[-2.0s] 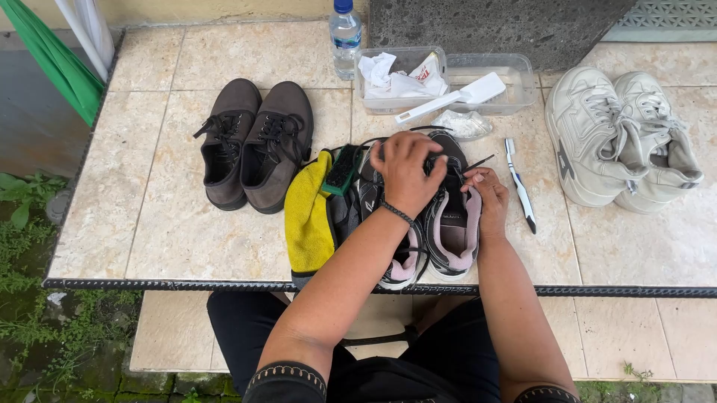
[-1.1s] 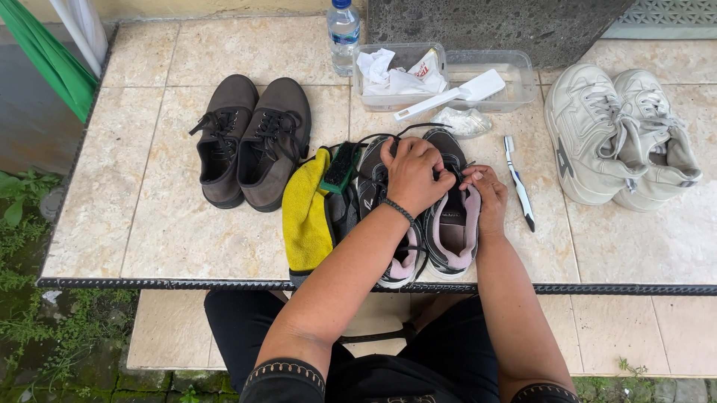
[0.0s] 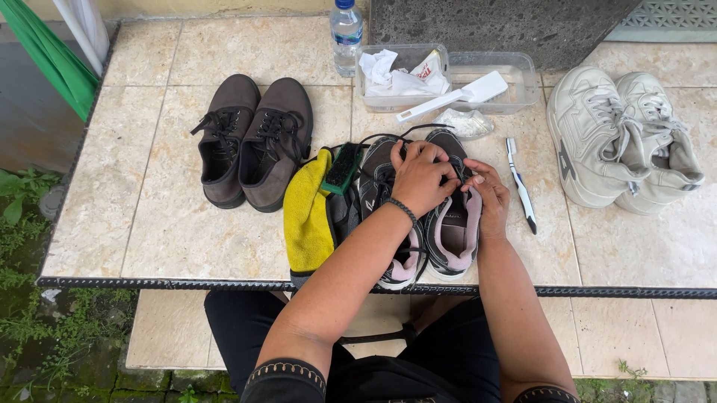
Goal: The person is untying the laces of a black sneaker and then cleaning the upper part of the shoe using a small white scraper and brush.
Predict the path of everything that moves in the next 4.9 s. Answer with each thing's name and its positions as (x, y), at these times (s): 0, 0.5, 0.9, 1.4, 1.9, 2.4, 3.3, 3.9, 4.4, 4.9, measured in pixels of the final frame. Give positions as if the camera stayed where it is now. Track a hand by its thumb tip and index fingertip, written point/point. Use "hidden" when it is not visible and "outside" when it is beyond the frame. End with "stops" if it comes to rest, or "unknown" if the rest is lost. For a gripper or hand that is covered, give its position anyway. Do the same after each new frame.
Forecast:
left hand: (456, 179)/(452, 181) (454, 181)/(450, 181) (451, 184)/(446, 183) (451, 185)/(447, 185) (455, 186)/(448, 183) (440, 159)/(439, 160) (434, 168)/(433, 167) (453, 173)/(450, 156) (465, 172)/(467, 170) (449, 163)/(450, 157)
right hand: (476, 178)/(462, 190) (476, 177)/(462, 190) (476, 175)/(462, 188) (475, 175)/(462, 191) (474, 175)/(461, 193) (477, 175)/(463, 193) (491, 177)/(474, 176) (494, 177)/(477, 172) (478, 179)/(468, 188) (473, 188)/(461, 181)

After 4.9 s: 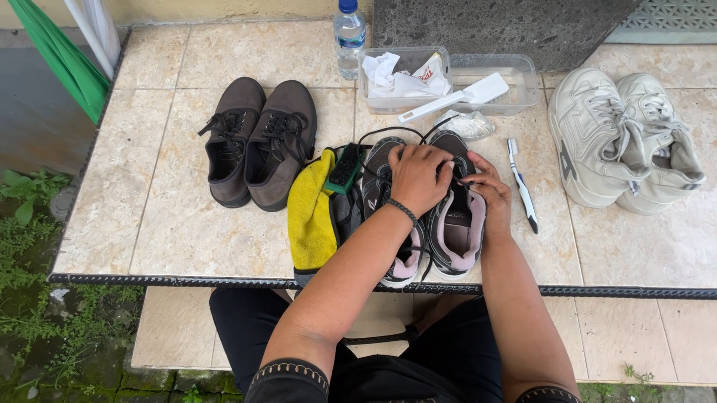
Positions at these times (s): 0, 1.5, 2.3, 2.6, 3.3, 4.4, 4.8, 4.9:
black shoelace: (458, 169) (458, 182) (441, 179) (446, 164) (441, 168) (458, 169) stops
left hand: (450, 163)/(450, 157) (460, 182)/(451, 190) (452, 156)/(463, 145) (441, 168)/(438, 156) (448, 175)/(445, 152) (456, 163)/(450, 163) (461, 159)/(452, 160) (462, 159)/(452, 159)
right hand: (473, 188)/(462, 182) (456, 167)/(454, 159) (449, 167)/(452, 164) (449, 167)/(453, 163) (447, 165)/(447, 163) (450, 184)/(464, 166) (453, 180)/(466, 158) (456, 180)/(465, 159)

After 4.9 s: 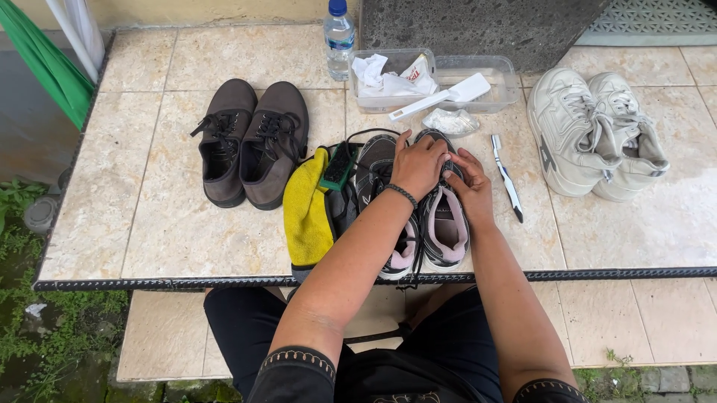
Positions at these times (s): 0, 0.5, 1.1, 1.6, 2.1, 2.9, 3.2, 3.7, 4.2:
black shoelace: (445, 165) (440, 161) (425, 165) (442, 162) (443, 167) (447, 161) (445, 161) (444, 159) (415, 154)
left hand: (451, 155)/(441, 155) (442, 155)/(435, 156) (426, 139)/(432, 144) (447, 159)/(450, 153) (450, 153)/(436, 155) (452, 157)/(453, 147) (450, 156)/(441, 152) (449, 146)/(438, 151) (388, 123)/(383, 126)

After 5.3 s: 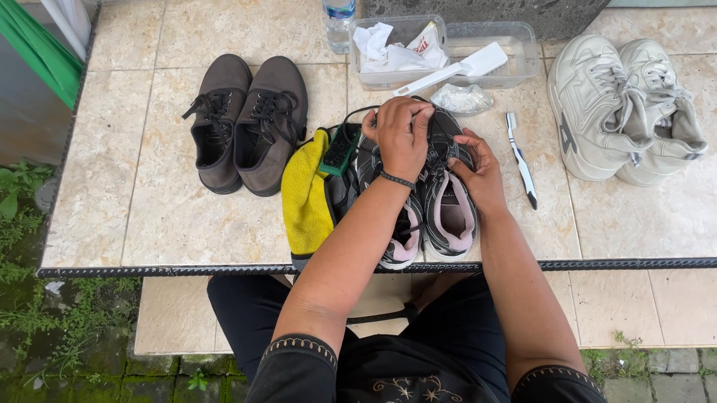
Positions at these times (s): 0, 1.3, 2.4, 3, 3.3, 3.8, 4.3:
black shoelace: (432, 140) (447, 150) (431, 127) (452, 141) (458, 151) stops
left hand: (429, 109)/(428, 108) (451, 137)/(444, 139) (426, 111)/(419, 114) (450, 138)/(444, 133) (451, 149)/(445, 151) stops
right hand: (448, 162)/(457, 139) (450, 188)/(457, 151) (467, 179)/(463, 170) (475, 176)/(473, 165) (486, 176)/(484, 168) (475, 177)/(474, 169) (466, 142)/(461, 145)

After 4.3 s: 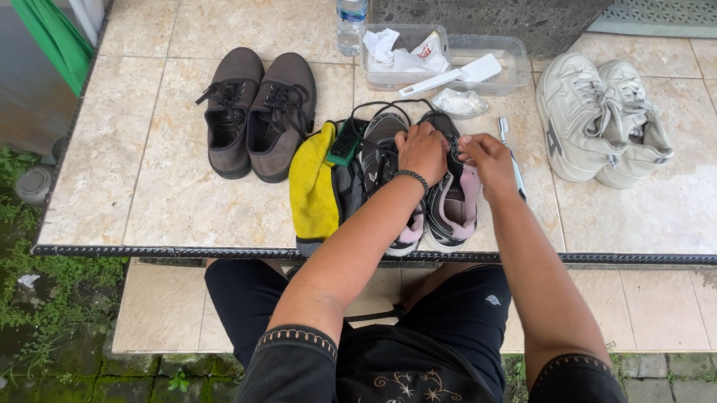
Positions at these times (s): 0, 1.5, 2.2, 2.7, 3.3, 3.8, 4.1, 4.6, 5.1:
black shoelace: (455, 149) (456, 140) (455, 142) (457, 135) (459, 105) (437, 136) (440, 136) (451, 129) (518, 146)
left hand: (449, 144)/(442, 149) (449, 144)/(445, 147) (455, 151)/(445, 142) (452, 146)/(447, 141) (403, 126)/(416, 114) (426, 141)/(435, 134) (435, 130)/(434, 139) (467, 85)/(461, 84) (519, 100)/(536, 96)
right hand: (465, 137)/(460, 141) (461, 143)/(458, 134) (459, 142)/(457, 141) (459, 137)/(460, 135) (492, 111)/(492, 105) (446, 174)/(455, 149) (457, 170)/(458, 160) stops

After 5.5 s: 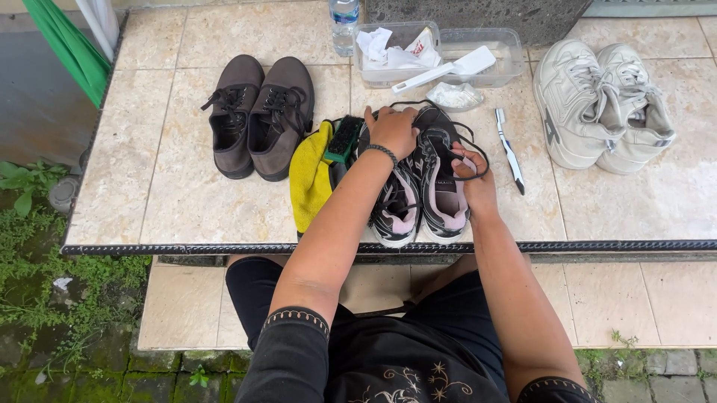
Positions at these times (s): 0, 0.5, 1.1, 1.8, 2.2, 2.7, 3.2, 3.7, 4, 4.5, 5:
black shoelace: (475, 149) (448, 87) (444, 119) (446, 116) (435, 121) (437, 124) (437, 124) (439, 127) (434, 130) (431, 136) (430, 136)
left hand: (415, 129)/(414, 115) (385, 84)/(393, 75) (434, 150)/(425, 142) (420, 146)/(420, 129) (418, 141)/(421, 130) (420, 144)/(423, 133) (423, 145)/(422, 132) (425, 137)/(425, 131) (426, 137)/(424, 137) (420, 130)/(419, 134) (420, 128)/(420, 131)
right hand: (452, 161)/(452, 152) (454, 161)/(453, 152) (451, 162)/(451, 152) (449, 162)/(456, 144) (429, 154)/(434, 135) (437, 147)/(437, 143) (438, 147)/(438, 144) (436, 150)/(434, 146) (418, 160)/(432, 150) (435, 153)/(439, 156) (434, 159)/(439, 160)

